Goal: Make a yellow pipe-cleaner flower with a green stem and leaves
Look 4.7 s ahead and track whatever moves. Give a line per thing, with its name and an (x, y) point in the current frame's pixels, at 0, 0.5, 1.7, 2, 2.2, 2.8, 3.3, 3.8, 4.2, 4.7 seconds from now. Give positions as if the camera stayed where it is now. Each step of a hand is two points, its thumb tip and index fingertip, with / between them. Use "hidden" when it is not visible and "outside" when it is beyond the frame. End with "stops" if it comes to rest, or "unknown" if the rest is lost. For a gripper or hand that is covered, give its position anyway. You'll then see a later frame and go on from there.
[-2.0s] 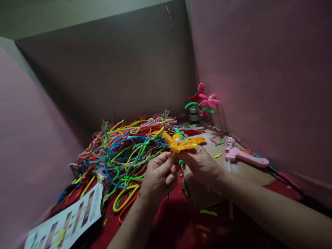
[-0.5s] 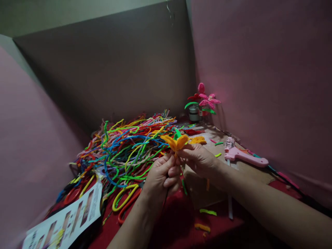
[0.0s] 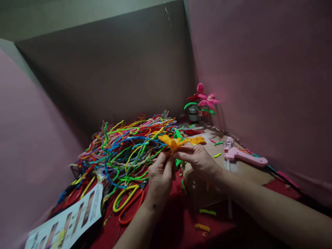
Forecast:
yellow-orange pipe-cleaner flower: (174, 145) (175, 145) (178, 145) (177, 144) (179, 144) (180, 141) (182, 143) (182, 142) (177, 143) (179, 141)
left hand: (175, 158)/(176, 164) (174, 156)/(176, 162) (179, 159)/(177, 166) (177, 160)/(179, 165) (178, 161)/(182, 167) (178, 158)/(179, 160) (179, 158)/(180, 163) (180, 161)/(181, 167) (177, 157)/(176, 165) (179, 160)/(181, 167)
right hand: (176, 155)/(172, 150) (177, 154)/(175, 155) (178, 153)/(176, 147) (178, 156)/(174, 153) (179, 156)/(176, 159) (179, 154)/(174, 152) (179, 152)/(175, 150) (179, 151)/(173, 154) (178, 155)/(172, 152) (179, 154)/(176, 155)

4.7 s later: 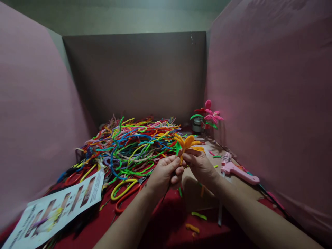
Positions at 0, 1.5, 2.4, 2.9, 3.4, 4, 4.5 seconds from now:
yellow-orange pipe-cleaner flower: (185, 145) (185, 146) (188, 143) (181, 154) (182, 154) (181, 155) (185, 154)
left hand: (182, 161)/(183, 167) (182, 160)/(182, 167) (179, 155)/(180, 161) (176, 158)/(177, 166) (179, 160)/(183, 166) (187, 165)/(193, 175) (200, 161)/(208, 169)
right hand: (183, 156)/(180, 157) (181, 155)/(178, 154) (184, 155)/(181, 153) (183, 161)/(180, 161) (184, 161)/(182, 163) (187, 159)/(184, 163) unknown

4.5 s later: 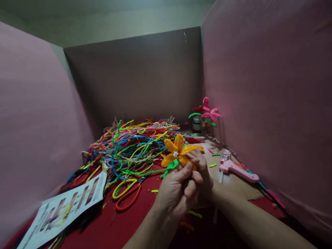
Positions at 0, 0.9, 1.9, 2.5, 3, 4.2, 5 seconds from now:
yellow-orange pipe-cleaner flower: (176, 154) (171, 162) (168, 172) (168, 177) hidden (175, 158) (176, 152)
left hand: (191, 161)/(198, 169) (170, 152)/(169, 149) (177, 157)/(183, 147) (183, 171)/(176, 169) (161, 134)/(165, 131) (191, 169)/(182, 145) (189, 173)/(170, 137)

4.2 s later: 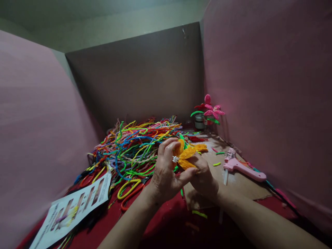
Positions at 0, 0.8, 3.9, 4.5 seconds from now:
yellow-orange pipe-cleaner flower: (178, 158) (178, 153) (185, 144) (185, 144)
left hand: (194, 169)/(184, 145) (192, 174)/(171, 137) (196, 154)/(194, 163) (197, 161)/(191, 170)
right hand: (183, 167)/(178, 161) (181, 165)/(179, 159) (185, 153)/(184, 158) (186, 155)/(183, 154)

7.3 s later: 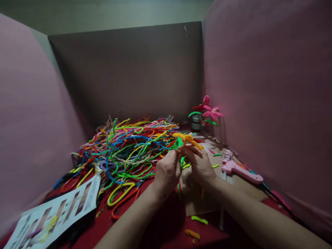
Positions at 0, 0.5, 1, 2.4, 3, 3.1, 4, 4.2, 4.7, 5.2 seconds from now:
yellow-orange pipe-cleaner flower: (186, 140) (178, 139) (178, 139) (182, 139) stops
left hand: (180, 157)/(183, 158) (173, 155)/(176, 158) (176, 151)/(175, 158) (177, 153)/(178, 161) (174, 151)/(174, 157) (173, 153)/(174, 157) (176, 156)/(180, 155) (177, 156)/(179, 160) (174, 156)/(176, 161) (175, 155)/(178, 157)
right hand: (181, 148)/(181, 152) (174, 149)/(173, 150) (177, 150)/(174, 151) (177, 151)/(178, 149) (175, 153)/(173, 152) (175, 152)/(174, 151) (177, 154)/(175, 149) (177, 152)/(177, 149) (175, 154)/(174, 151) (176, 153)/(174, 150)

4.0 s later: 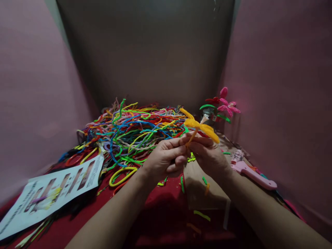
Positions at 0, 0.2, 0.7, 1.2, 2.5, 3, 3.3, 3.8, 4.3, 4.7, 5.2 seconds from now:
yellow-orange pipe-cleaner flower: (198, 127) (196, 126) (191, 128) (194, 128) (193, 130) (191, 129) (192, 127) (193, 127) (195, 126) (195, 129) (196, 125)
left hand: (187, 147)/(191, 146) (188, 148)/(189, 152) (183, 147)/(184, 153) (185, 145)/(187, 149) (186, 146)/(186, 153) (187, 145)/(186, 152) (185, 145)/(188, 152) (183, 146)/(185, 151) (185, 146)/(188, 149) (184, 147)/(185, 151) (186, 147)/(188, 150)

